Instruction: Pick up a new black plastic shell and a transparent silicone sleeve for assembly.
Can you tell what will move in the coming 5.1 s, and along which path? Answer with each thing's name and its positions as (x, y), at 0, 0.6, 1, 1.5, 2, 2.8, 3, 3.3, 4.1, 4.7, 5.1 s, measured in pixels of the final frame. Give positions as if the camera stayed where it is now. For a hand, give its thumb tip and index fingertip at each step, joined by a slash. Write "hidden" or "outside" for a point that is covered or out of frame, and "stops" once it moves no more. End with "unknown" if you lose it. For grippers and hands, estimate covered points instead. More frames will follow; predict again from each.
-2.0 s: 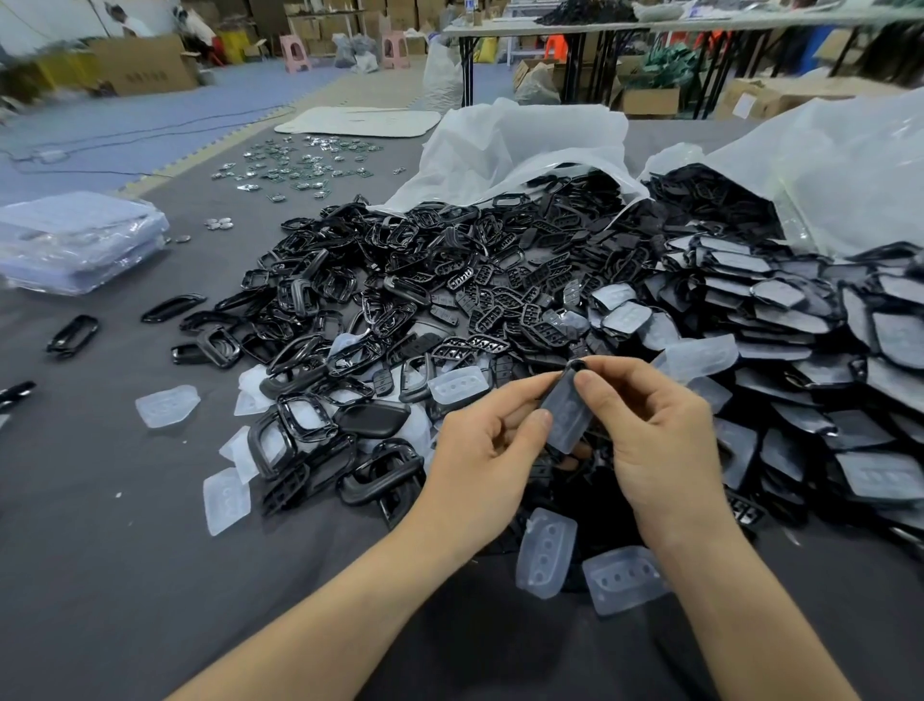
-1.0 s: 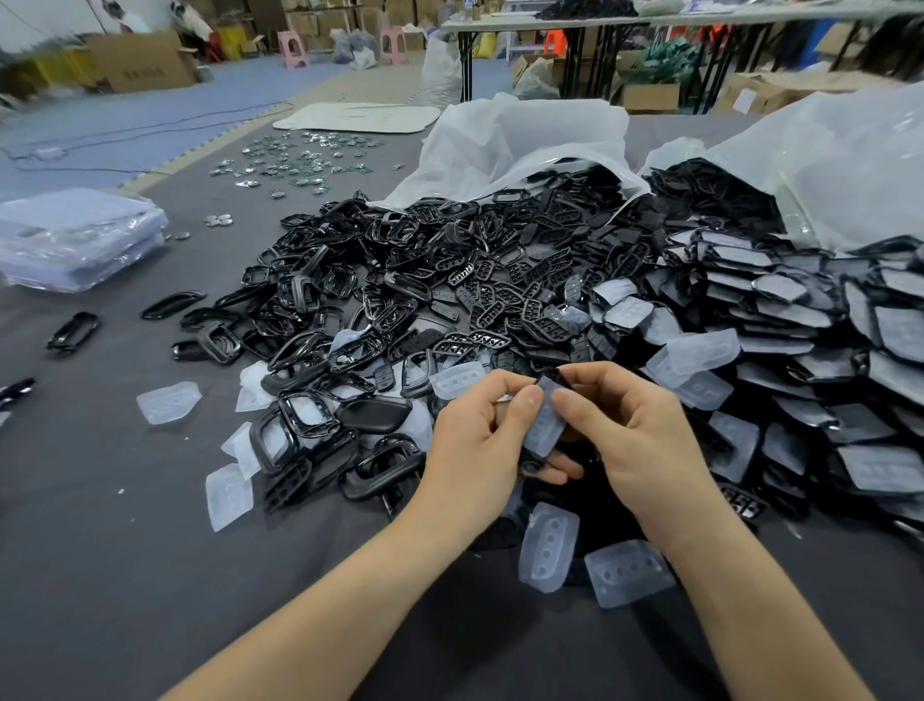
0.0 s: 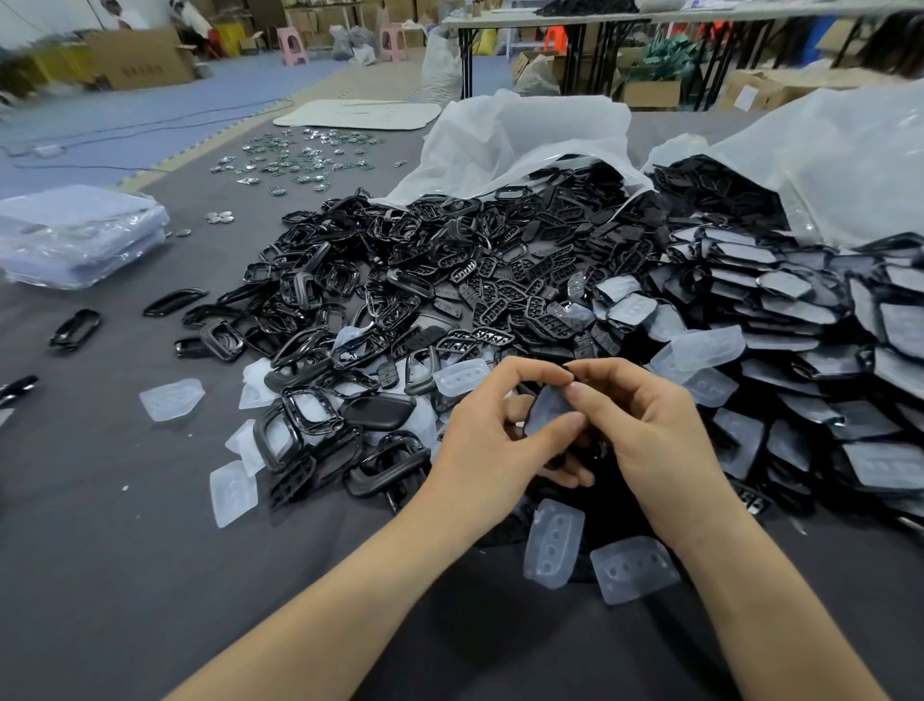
translucent silicone sleeve: (549, 412) (563, 418) (579, 418) (579, 417) (584, 414) (578, 415) (580, 415) (579, 413) (561, 388) (566, 396) (544, 401)
black plastic key fob shell: (550, 416) (563, 419) (576, 421) (576, 420) (581, 418) (575, 419) (578, 417) (578, 415) (562, 394) (566, 405) (547, 407)
left hand: (577, 419)/(570, 388) (592, 432)/(581, 351) (569, 415)/(580, 351) (559, 420)/(583, 345) (563, 420)/(580, 347) (553, 424)/(589, 363) (590, 441)/(596, 359) (582, 427)/(594, 353) (560, 401)/(561, 331) (551, 410)/(587, 389) (564, 410)/(571, 398)
right hand: (566, 388)/(554, 379) (562, 376)/(560, 410) (578, 371)/(569, 391) (583, 364)/(573, 402) (587, 361)/(573, 391) (588, 362)/(572, 389) (587, 361)/(575, 389) (587, 362)/(578, 391) (576, 385)/(556, 378) (585, 390)/(572, 391) (568, 387)/(561, 377)

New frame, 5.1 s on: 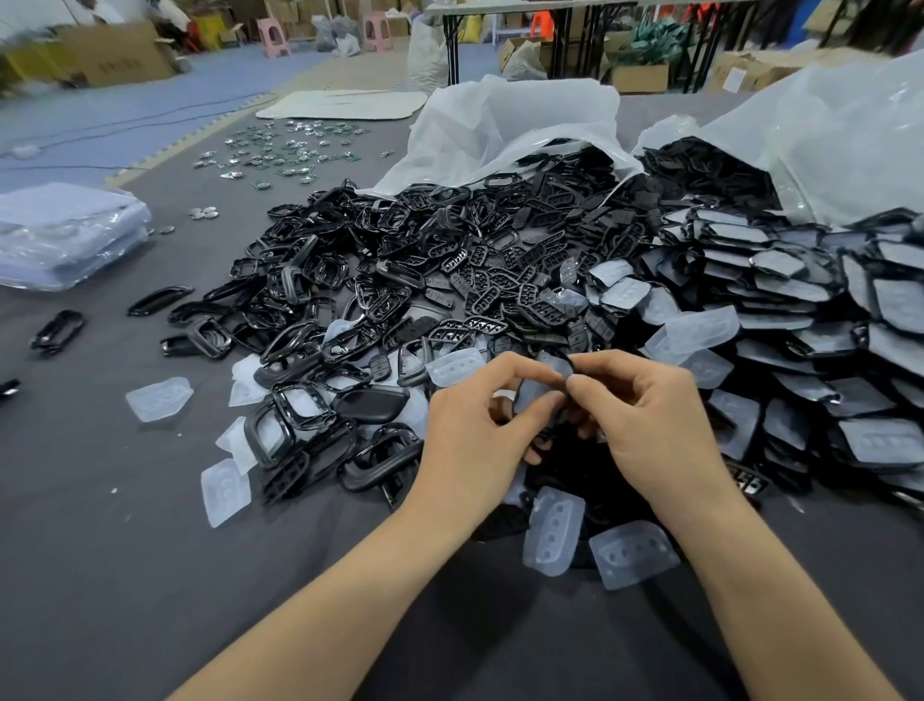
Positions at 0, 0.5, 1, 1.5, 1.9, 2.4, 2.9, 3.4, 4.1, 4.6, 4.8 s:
translucent silicone sleeve: (540, 387) (539, 384) (555, 399) (553, 399) (568, 390) (564, 392) (559, 390) (557, 385) (550, 387) (553, 379) (543, 375)
left hand: (560, 396)/(567, 383) (545, 389)/(564, 372) (542, 418)/(574, 383) (548, 411)/(578, 377) (556, 415)/(591, 351) (554, 415)/(582, 349) (551, 410)/(585, 350) (554, 396)/(571, 339) (548, 397)/(562, 343) (549, 390)/(571, 382) (540, 385)/(557, 383)
right hand: (563, 373)/(556, 363) (557, 394)/(542, 369) (568, 387)/(567, 389) (559, 404)/(560, 395) (568, 393)/(575, 400) (567, 402)/(562, 395) (569, 393)/(563, 393) (574, 385)/(572, 397) (564, 383)/(563, 391) (573, 373)/(558, 384) (589, 361)/(553, 379)

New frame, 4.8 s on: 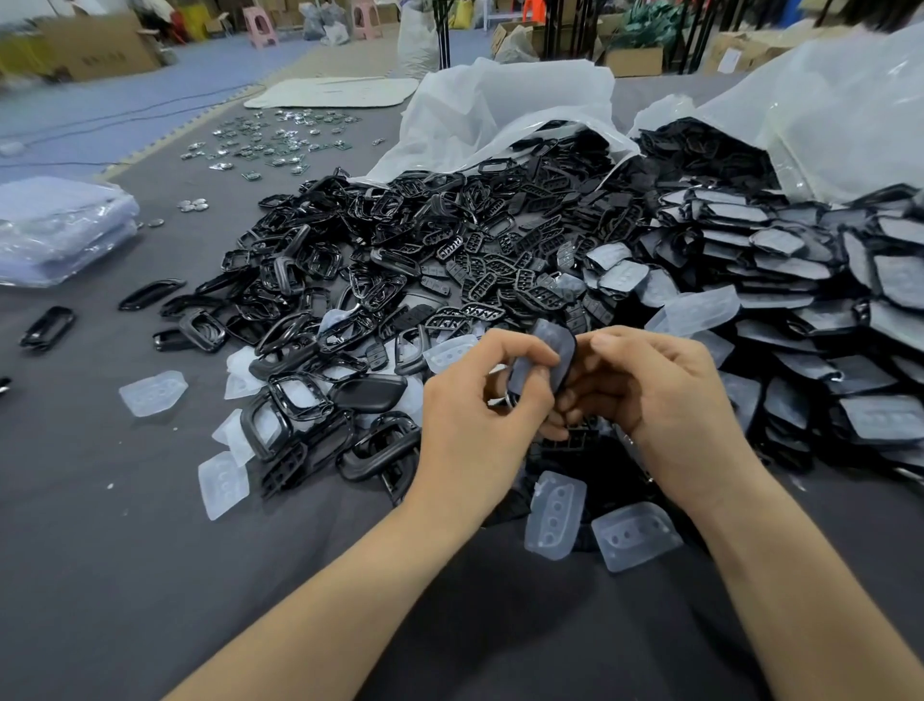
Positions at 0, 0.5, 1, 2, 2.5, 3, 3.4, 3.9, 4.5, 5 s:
translucent silicone sleeve: (543, 358) (541, 359) (567, 355) (571, 377) (580, 376) (577, 382) (558, 378) (533, 380) (529, 375) (523, 381)
black plastic key fob shell: (544, 366) (539, 368) (561, 369) (565, 381) (578, 376) (577, 380) (558, 375) (530, 371) stops
left hand: (540, 370)/(557, 367) (557, 371)/(559, 364) (542, 363)/(560, 349) (563, 377)/(562, 329) (560, 384)/(574, 365) (555, 384)/(568, 378) (539, 365)/(539, 385) (527, 356)/(527, 378) (507, 355)/(529, 375) (512, 370)/(512, 384)
right hand: (589, 343)/(553, 362) (567, 350)/(555, 363) (580, 338)/(573, 355) (583, 336)/(559, 344) (591, 343)/(584, 347) (581, 344)/(591, 354) (568, 342)/(586, 360) (547, 359)/(557, 360) (554, 362)/(562, 370) (547, 367)/(560, 373)

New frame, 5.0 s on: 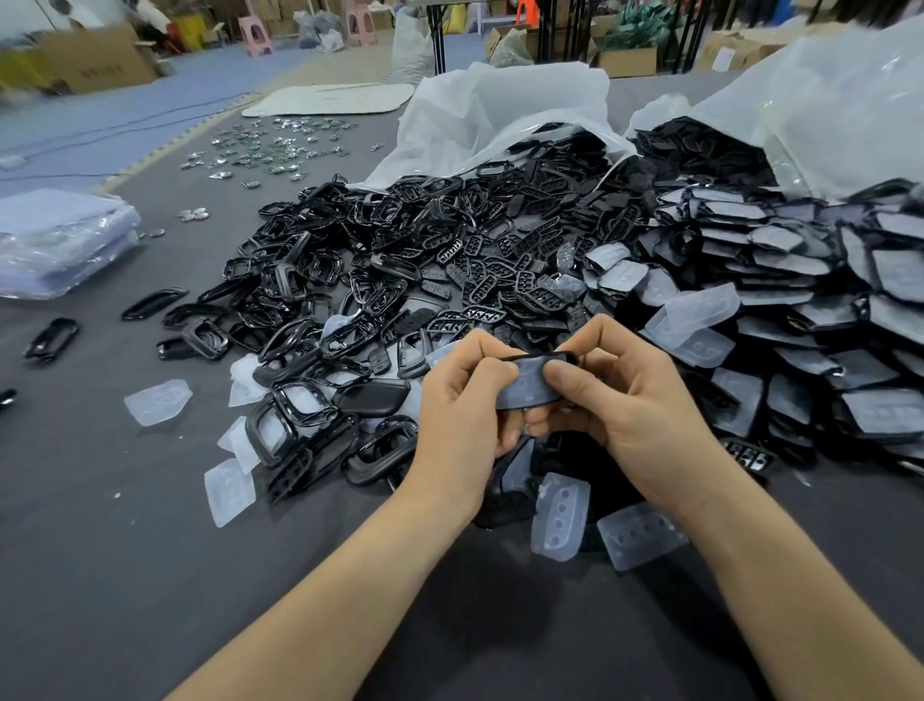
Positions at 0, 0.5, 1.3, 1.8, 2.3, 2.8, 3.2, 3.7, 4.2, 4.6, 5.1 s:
translucent silicone sleeve: (527, 383) (529, 380) (529, 378) (528, 380) (576, 377) (580, 374) (566, 381) (551, 366) (558, 360) (564, 384) (563, 381)
black plastic key fob shell: (528, 376) (530, 375) (529, 373) (525, 376) (569, 374) (574, 372) (564, 374) (551, 362) (555, 357) (547, 367) (549, 356)
left hand: (515, 372)/(516, 387) (503, 368)/(528, 384) (522, 365)/(534, 368) (524, 368)/(529, 377) (571, 382)/(578, 349) (564, 382)/(582, 356) (547, 372)/(577, 354) (531, 352)/(561, 332) (535, 370)/(555, 329) (533, 365)/(538, 307) (529, 364)/(554, 324)
right hand: (550, 369)/(563, 374) (551, 367)/(566, 375) (544, 364)/(563, 372) (538, 363)/(552, 369) (579, 352)/(585, 351) (569, 361)/(579, 358) (563, 359)/(575, 353) (568, 346)/(561, 344) (572, 344)/(575, 335) (551, 362)/(557, 386) (544, 367)/(572, 388)

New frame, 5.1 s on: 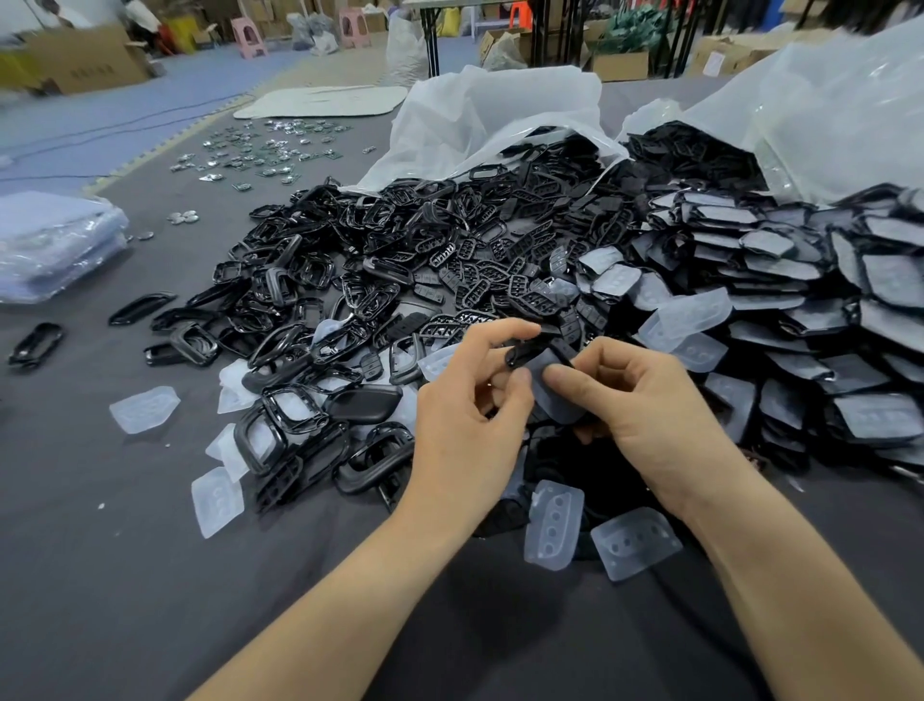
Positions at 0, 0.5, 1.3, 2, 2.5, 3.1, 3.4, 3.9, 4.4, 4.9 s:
translucent silicone sleeve: (556, 387) (546, 362) (542, 386) (533, 385) (549, 391) (555, 395) (550, 396) (548, 393) (547, 383) (543, 369)
black plastic key fob shell: (541, 361) (537, 358) (539, 386) (534, 384) (546, 387) (554, 389) (550, 391) (548, 389) (546, 380) (540, 364)
left hand: (522, 370)/(546, 330) (515, 358)/(511, 334) (525, 368)/(535, 375) (510, 371)/(527, 374) (523, 377)/(543, 377) (531, 380)/(551, 379) (527, 383)/(541, 388) (518, 380)/(540, 385) (515, 370)/(543, 365) (505, 353)/(534, 348)
right hand: (536, 372)/(565, 394) (581, 337)/(561, 352) (548, 368)/(546, 367) (547, 365)/(544, 364) (533, 376)/(547, 366) (536, 377)/(554, 371) (535, 380)/(555, 378) (552, 366)/(545, 372) (573, 360)/(538, 354) (600, 337)/(556, 344)

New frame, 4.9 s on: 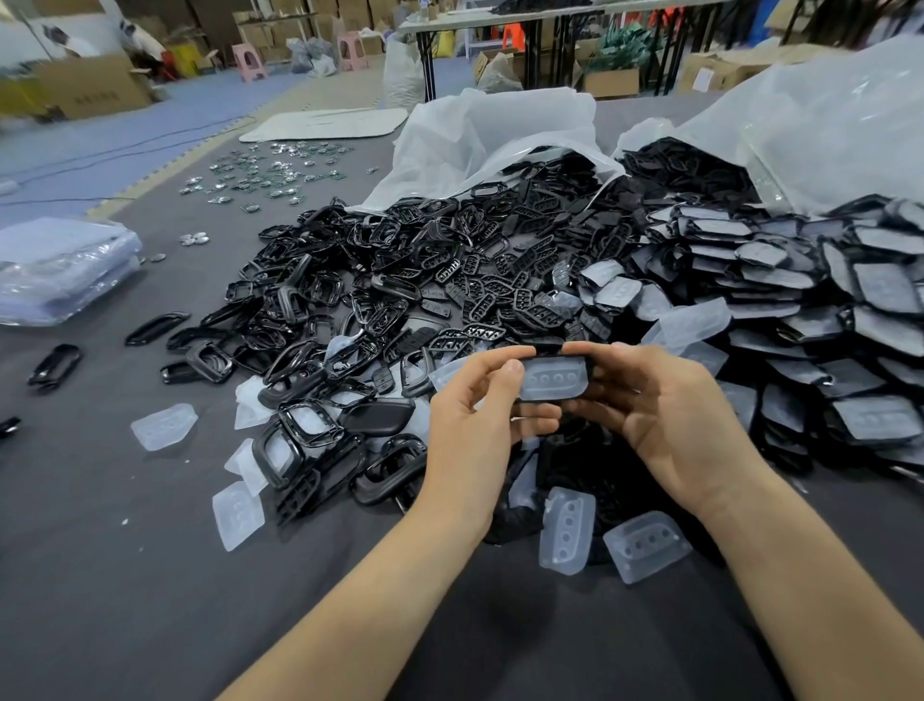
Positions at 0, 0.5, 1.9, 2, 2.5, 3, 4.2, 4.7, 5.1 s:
black plastic key fob shell: (549, 374) (552, 379) (544, 390) (545, 391) (547, 385) (538, 386) (556, 361) stops
left hand: (514, 364)/(542, 359) (521, 368)/(546, 355) (524, 377)/(540, 366) (521, 377)/(539, 371) (508, 362)/(538, 363) (524, 379)/(535, 363) (501, 356)/(503, 381) (497, 350)/(494, 387) (497, 352)/(490, 389)
right hand: (606, 347)/(563, 355) (584, 352)/(570, 360) (564, 370)/(558, 367) (563, 371)/(558, 366) (581, 359)/(557, 356) (565, 377)/(564, 365) (619, 359)/(620, 361) (613, 359)/(620, 361) (606, 359)/(621, 353)

